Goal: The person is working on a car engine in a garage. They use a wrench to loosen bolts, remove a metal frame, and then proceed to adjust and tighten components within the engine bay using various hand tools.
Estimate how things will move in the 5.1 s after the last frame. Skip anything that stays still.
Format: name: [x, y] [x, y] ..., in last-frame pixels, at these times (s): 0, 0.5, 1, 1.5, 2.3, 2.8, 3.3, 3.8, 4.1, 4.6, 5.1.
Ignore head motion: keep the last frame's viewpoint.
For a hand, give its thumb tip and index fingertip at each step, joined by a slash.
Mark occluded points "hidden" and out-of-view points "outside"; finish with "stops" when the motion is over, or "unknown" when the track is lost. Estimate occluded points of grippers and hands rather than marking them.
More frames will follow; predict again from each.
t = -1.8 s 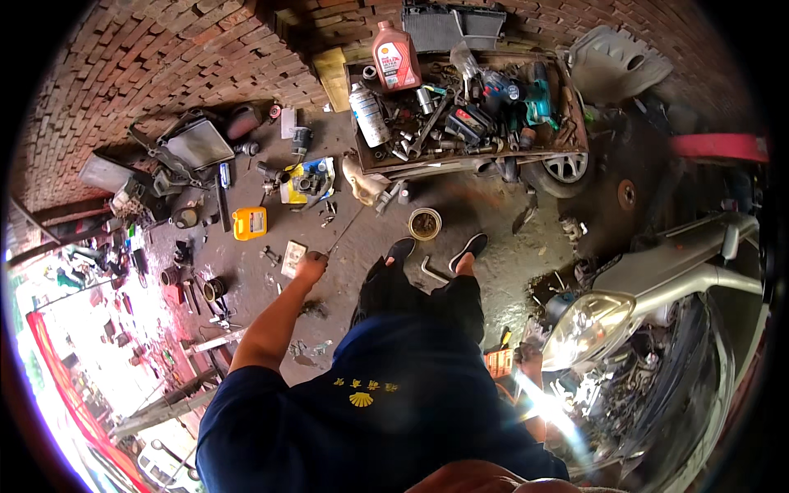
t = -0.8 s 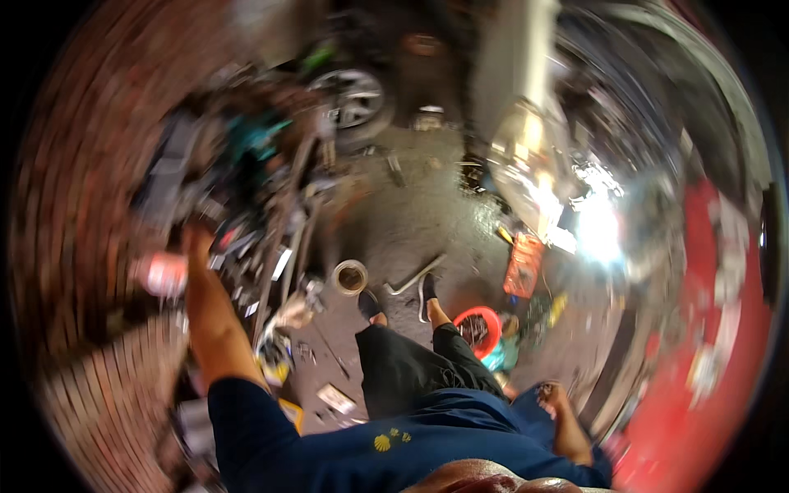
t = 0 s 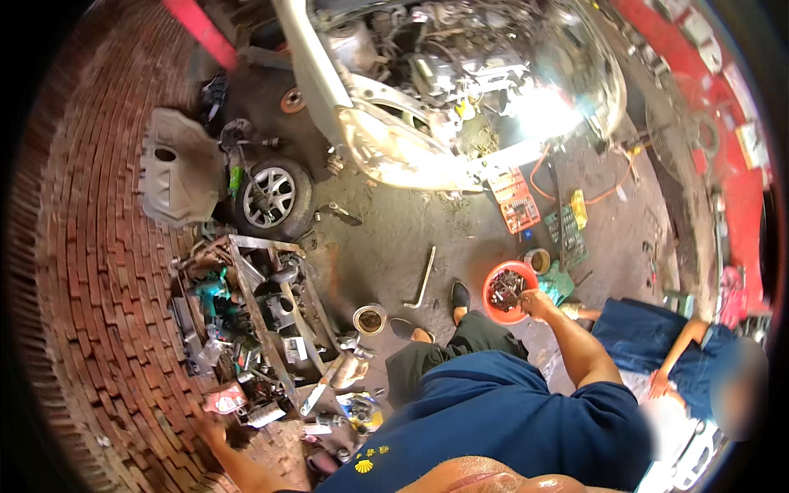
long thin oil dipstick: hidden [194, 306] [524, 252] [516, 284] [533, 304] hidden hidden hidden hidden [529, 289] [529, 289]
small metal alternator bracket with bolt: [518, 301] [524, 291] [513, 401] [495, 384] [527, 375] [551, 219] [517, 168] [511, 157] [493, 150] [463, 166] [457, 153]
left hand: [214, 418]/[210, 414] [237, 344]/[230, 327] [497, 288]/[509, 283] [568, 316]/[574, 316] [578, 322]/[585, 312] [550, 217]/[553, 216] [517, 165]/[514, 163] [515, 154]/[508, 156] [486, 154]/[481, 155] [488, 101]/[486, 100] [456, 127]/[456, 120]
right hand: [520, 304]/[517, 303] [519, 289]/[518, 290] [511, 407]/[509, 408] [496, 390]/[493, 390] [532, 369]/[528, 365] [552, 218]/[545, 226] [519, 161]/[514, 164] [512, 152]/[508, 153] [496, 148]/[492, 148] [467, 161]/[463, 161] [459, 152]/[454, 154]

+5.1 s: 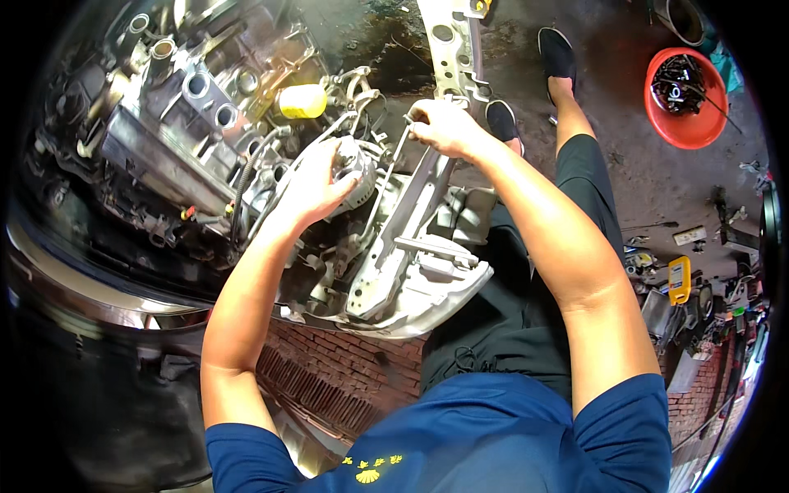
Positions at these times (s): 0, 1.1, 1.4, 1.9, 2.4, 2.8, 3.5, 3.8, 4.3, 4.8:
small metal alternator bracket with bolt: [413, 121] [364, 149] [367, 146] [372, 150] [364, 143] [363, 145] [364, 147] [372, 146] [372, 145] [367, 150]
left hand: [357, 177]/[338, 141] [365, 184]/[354, 146] [364, 166]/[358, 143] [364, 165]/[362, 147] [365, 164]/[356, 145] [372, 171]/[348, 149] [364, 176]/[356, 145] [365, 176]/[364, 146] stops
right hand: [412, 129]/[413, 120] [375, 151]/[372, 143] [373, 147]/[369, 143] [377, 135]/[383, 134] [371, 153]/[376, 141] [369, 155]/[371, 140] [372, 151]/[370, 145] [382, 136]/[390, 129] [414, 144]/[405, 142] [384, 162]/[373, 158]

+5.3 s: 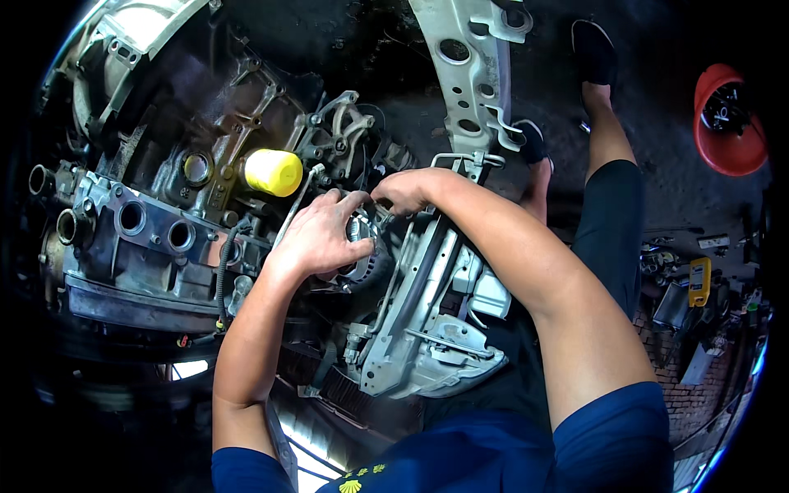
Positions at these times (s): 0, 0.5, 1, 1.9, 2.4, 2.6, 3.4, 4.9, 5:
left hand: [366, 243]/[361, 196] [364, 241]/[362, 197] [367, 242]/[362, 195] [368, 241]/[359, 199] [367, 240]/[358, 202] [368, 239]/[362, 198] [368, 241]/[360, 205] [388, 232]/[373, 201] [387, 231]/[372, 201]
right hand: [396, 214]/[382, 206] [385, 209]/[374, 206] [382, 208]/[375, 212] [348, 181]/[360, 189] [352, 186]/[358, 199] [353, 180]/[359, 197] [357, 173]/[359, 196] [386, 165]/[394, 165] [385, 165]/[394, 162]

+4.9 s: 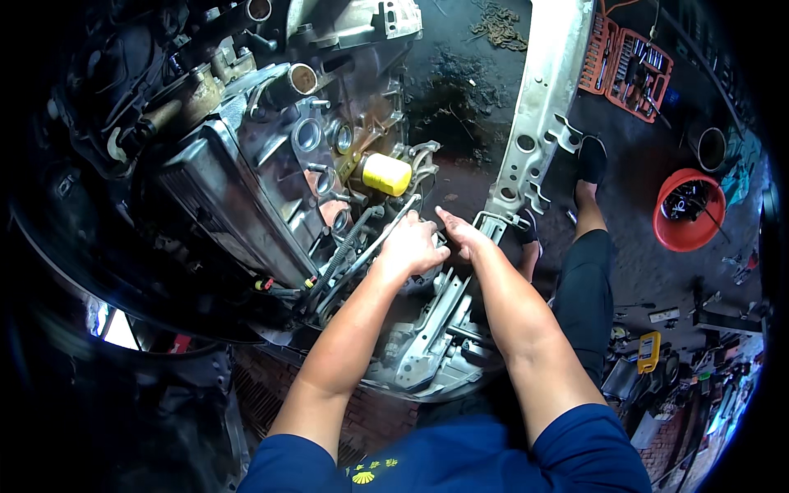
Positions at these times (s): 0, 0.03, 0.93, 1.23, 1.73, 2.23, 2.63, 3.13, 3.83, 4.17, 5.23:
right hand: [435, 207]/[432, 210] [435, 207]/[433, 208] [421, 202]/[411, 218] [420, 204]/[411, 217] [419, 212]/[415, 230] [433, 248]/[415, 234] [421, 245]/[413, 238] [420, 247]/[412, 240] [417, 251]/[408, 243] stops

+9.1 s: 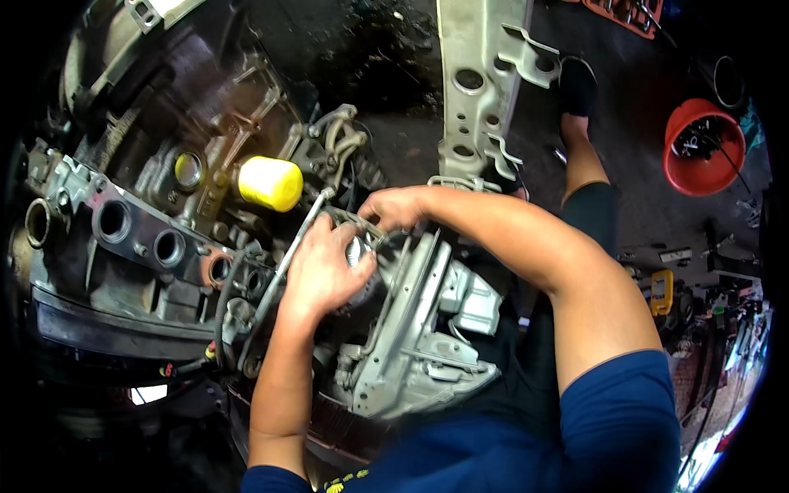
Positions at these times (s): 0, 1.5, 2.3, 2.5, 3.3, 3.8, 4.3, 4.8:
left hand: [367, 255]/[354, 228] [471, 334]/[474, 310] [450, 204]/[434, 182] [393, 210]/[373, 195] [361, 233]/[338, 227] [355, 222]/[337, 216] [362, 223]/[340, 217] [362, 233]/[339, 225]
right hand: [378, 240]/[360, 234] [513, 226]/[498, 197] [384, 204]/[364, 188] [366, 199]/[349, 185] [355, 203]/[336, 185] [354, 204]/[336, 193] [359, 213]/[342, 205] [362, 218]/[344, 210]

